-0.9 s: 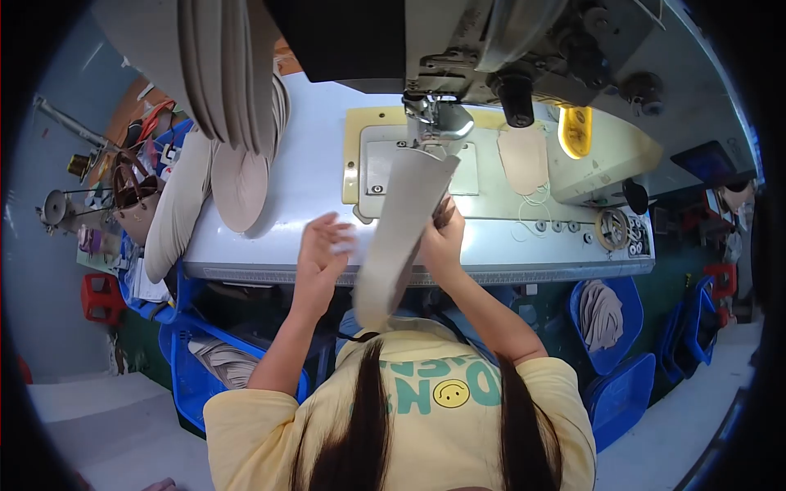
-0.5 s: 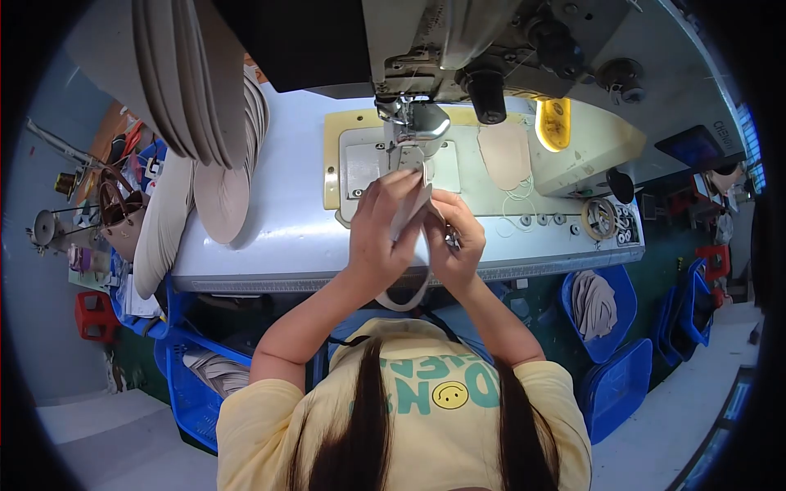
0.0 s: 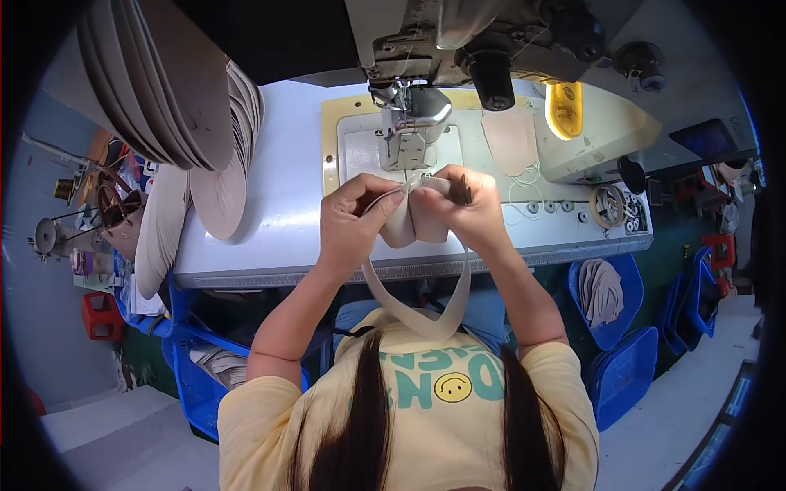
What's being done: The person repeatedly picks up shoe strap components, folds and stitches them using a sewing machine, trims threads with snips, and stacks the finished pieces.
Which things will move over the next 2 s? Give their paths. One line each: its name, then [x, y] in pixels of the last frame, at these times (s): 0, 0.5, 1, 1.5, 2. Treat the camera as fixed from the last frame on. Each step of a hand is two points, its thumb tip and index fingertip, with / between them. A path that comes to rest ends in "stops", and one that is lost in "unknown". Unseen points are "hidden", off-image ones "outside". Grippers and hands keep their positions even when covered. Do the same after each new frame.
beige shoe strap loop: [411, 223] [412, 222] [399, 201] [407, 144] [408, 143]
dark metal thread snips: [458, 189] [456, 194] [453, 158] hidden hidden
left hand: [398, 199]/[398, 191] [402, 198]/[402, 193] [396, 168]/[392, 169] [392, 115]/[391, 100] [394, 114]/[390, 102]
right hand: [420, 195]/[426, 193] [421, 202]/[429, 191] [412, 175]/[416, 172] [462, 120]/[472, 116] [462, 116]/[472, 111]

